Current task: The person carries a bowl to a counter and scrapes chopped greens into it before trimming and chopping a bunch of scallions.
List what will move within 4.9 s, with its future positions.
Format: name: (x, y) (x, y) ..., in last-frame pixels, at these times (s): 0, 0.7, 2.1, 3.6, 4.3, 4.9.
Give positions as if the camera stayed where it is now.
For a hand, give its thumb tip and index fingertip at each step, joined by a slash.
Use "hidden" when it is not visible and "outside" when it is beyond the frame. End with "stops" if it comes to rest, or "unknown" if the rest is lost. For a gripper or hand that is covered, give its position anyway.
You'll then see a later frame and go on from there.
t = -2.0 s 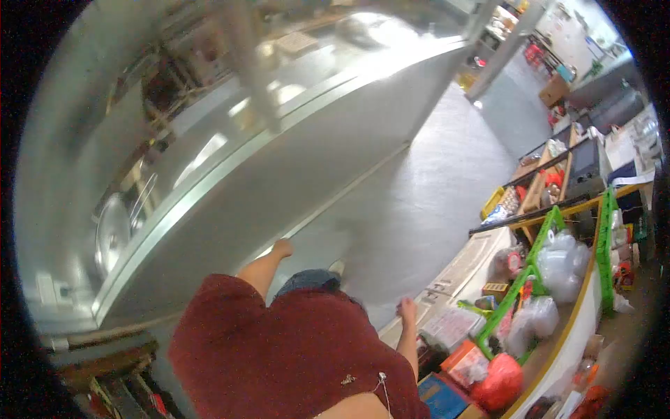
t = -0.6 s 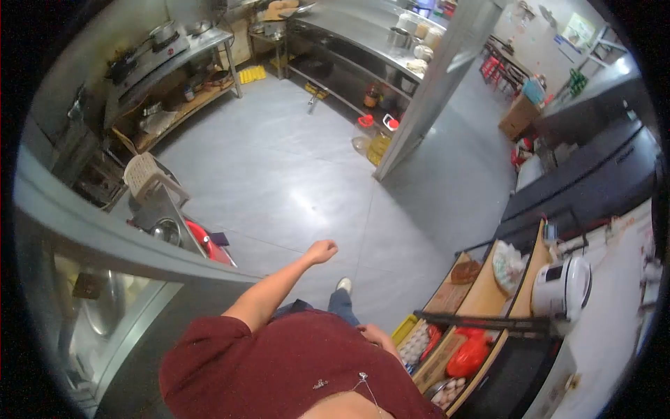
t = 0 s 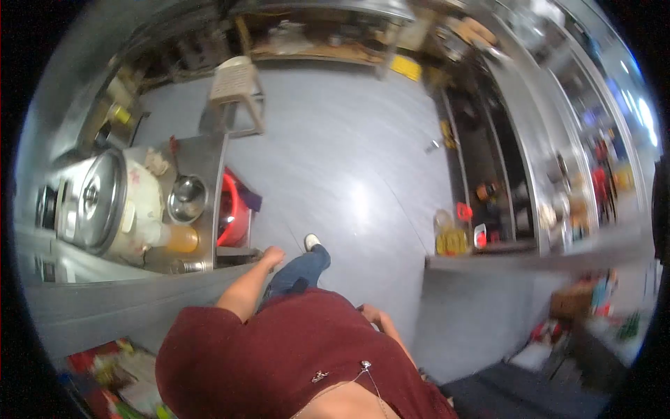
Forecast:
large steel bowl: hidden hidden hidden (173, 201) (179, 91) (170, 91)
shallow steel bowl: hidden hidden (161, 153) (152, 167) (151, 79) (166, 139)
left hand: (283, 251)/(283, 255) (280, 173)/(280, 178) (217, 116)/(220, 119) (185, 191)/(185, 196) (179, 114)/(177, 120) (199, 167)/(201, 171)
right hand: (356, 315)/(350, 316) (376, 138)/(376, 142) (280, 62)/(283, 65) (214, 103)/(218, 105) (184, 81)/(185, 78) (181, 74)/(180, 73)

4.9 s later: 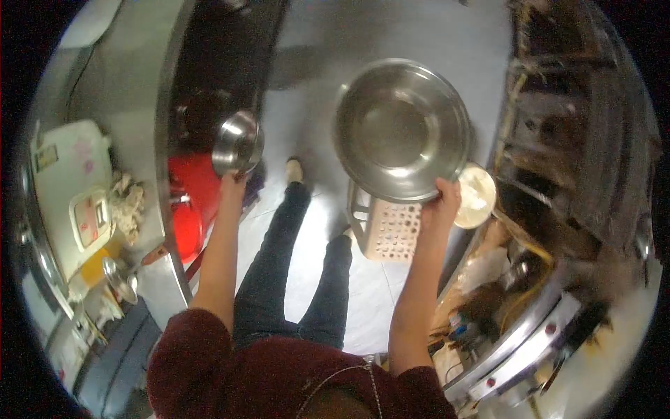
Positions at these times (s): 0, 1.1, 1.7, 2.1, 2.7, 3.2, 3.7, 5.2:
large steel bowl: (402, 130) (309, 321) (193, 380) (142, 363) (85, 296) (45, 210) hidden hidden
left hand: (242, 173)/(240, 172) (291, 209)/(292, 210) (212, 355)/(220, 349) (158, 353)/(163, 347) (96, 305)/(98, 300) (48, 209)/(52, 203) (46, 128)/(50, 126) unknown
right hand: (440, 181)/(447, 175) (371, 313)/(373, 313) (208, 360)/(212, 362) (139, 357)/(140, 358) (84, 279)/(86, 275) (55, 200)/(60, 196) unknown

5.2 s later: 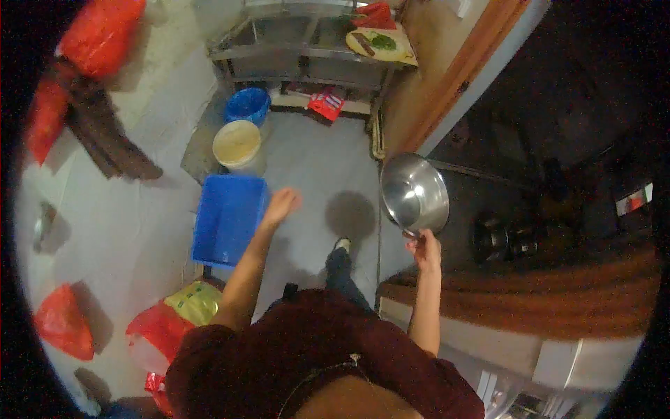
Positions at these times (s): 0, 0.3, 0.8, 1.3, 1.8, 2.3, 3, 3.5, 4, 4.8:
large steel bowl: (415, 195) (424, 80) (395, 23) stops
cleaver: (364, 44) (364, 44) (364, 44) (364, 44) (364, 44) (364, 44) (370, 45) (368, 35) (395, 37) (407, 51)
left hand: (292, 193)/(297, 196) (308, 140)/(312, 145) (295, 52)/(297, 56) (341, 30)/(342, 33) (362, 26)/(363, 30) (377, 26)/(377, 26) (370, 29)/(372, 30) (374, 42)/(382, 43) (380, 29)/(383, 35) (387, 46)/(386, 37)
right hand: (422, 227)/(416, 228) (429, 107)/(424, 111) (406, 37)/(403, 40) (405, 27)/(402, 32) (405, 33)/(404, 37) (406, 35)/(407, 40) (372, 57)/(375, 54) (375, 52)/(381, 47) (394, 50)/(397, 49) (404, 63)/(402, 64)

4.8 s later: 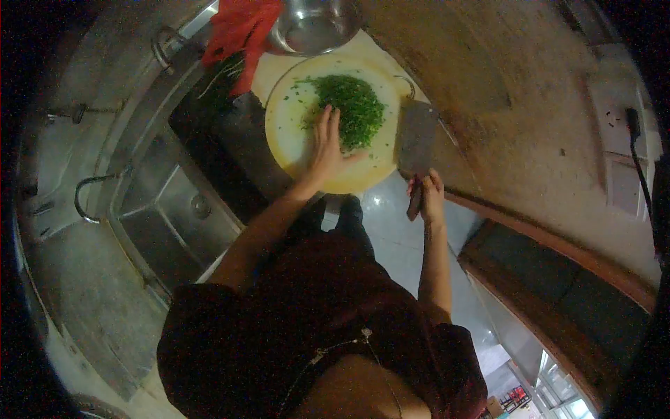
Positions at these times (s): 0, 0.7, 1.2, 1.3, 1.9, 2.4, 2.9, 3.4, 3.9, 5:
cleaver: (417, 147) (365, 140) (361, 114) (352, 92) (396, 103) (382, 99) (348, 107) (341, 42) (382, 92) (326, 126)
pile of chopped greens: (350, 108) (350, 109) (353, 91) (343, 64) (307, 11) (307, 11) (307, 11) (322, 4) (311, 27) (311, 27)
left hand: (361, 146)/(334, 111) (374, 136)/(341, 109) (370, 112)/(339, 80) (362, 83)/(326, 52) (307, 16)/(304, 11) (351, 106)/(316, 75) (355, 108)/(335, 85) (336, 7)/outside (310, 69)/(312, 63) (289, 111)/(288, 95)
right hand: (421, 175)/(418, 176) (366, 168)/(361, 171) (361, 149)/(354, 152) (352, 122)/(346, 125) (403, 134)/(401, 137) (392, 121)/(389, 122) (352, 139)/(348, 140) (348, 62)/(345, 66) (405, 126)/(405, 115) (366, 141)/(362, 130)

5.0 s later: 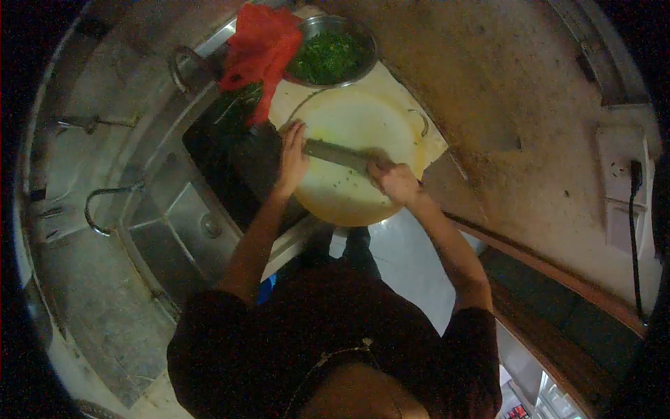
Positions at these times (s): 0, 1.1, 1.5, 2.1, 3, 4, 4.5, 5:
cleaver: (340, 156) (313, 144) (374, 121) (372, 162) stops
red plastic bag: (261, 50) (261, 50) (261, 50) (252, 44) (261, 36) stops
bunch of scallions: (237, 105) (237, 105) (237, 105) (237, 105) (254, 97) stops
left hand: (305, 142)/(304, 125) (310, 136)/(302, 121) (335, 23)/(334, 19) (238, 84)/(237, 62) (250, 59)/(244, 49) (243, 60)/(237, 51) (248, 52)/(242, 43) (256, 38)/(250, 29)
right hand: (380, 176)/(376, 164) (322, 176)/(317, 183) (377, 164)/(378, 171) (301, 123)/(290, 110) (264, 60)/(257, 52) (264, 79)/(254, 73) (277, 74)/(265, 74) (272, 75)/(261, 74)

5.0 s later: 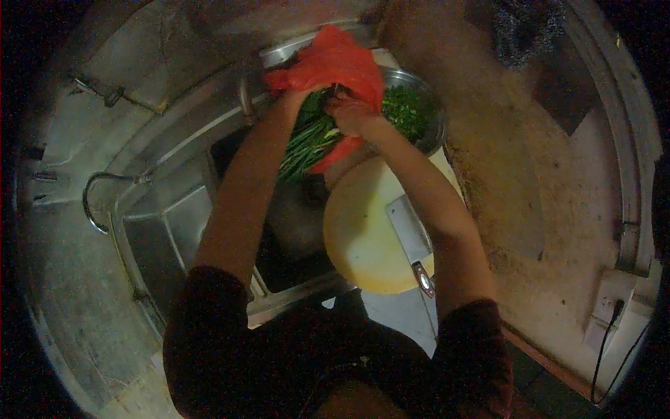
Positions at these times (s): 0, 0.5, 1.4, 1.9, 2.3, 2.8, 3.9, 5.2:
red plastic bag: (330, 68) (328, 65) (333, 67) (334, 52) (330, 64) (350, 204) stops
bunch of scallions: (310, 136) (308, 135) (314, 136) (308, 123) (307, 139) (290, 253) (398, 246) (393, 219)
left hand: (328, 67)/(323, 54) (322, 64)/(317, 49) (333, 63)/(327, 46) (331, 88)/(324, 72) (305, 150)/(292, 128) (329, 139)/(333, 120) (360, 242)/(367, 218) (381, 225)/(385, 216)
right hand: (341, 121)/(326, 112) (339, 120)/(323, 108) (343, 112)/(331, 98) (330, 54)/(325, 55) (336, 77)/(329, 78) (354, 107)/(326, 48) (521, 96)/(496, 107) (402, 245)/(406, 230)

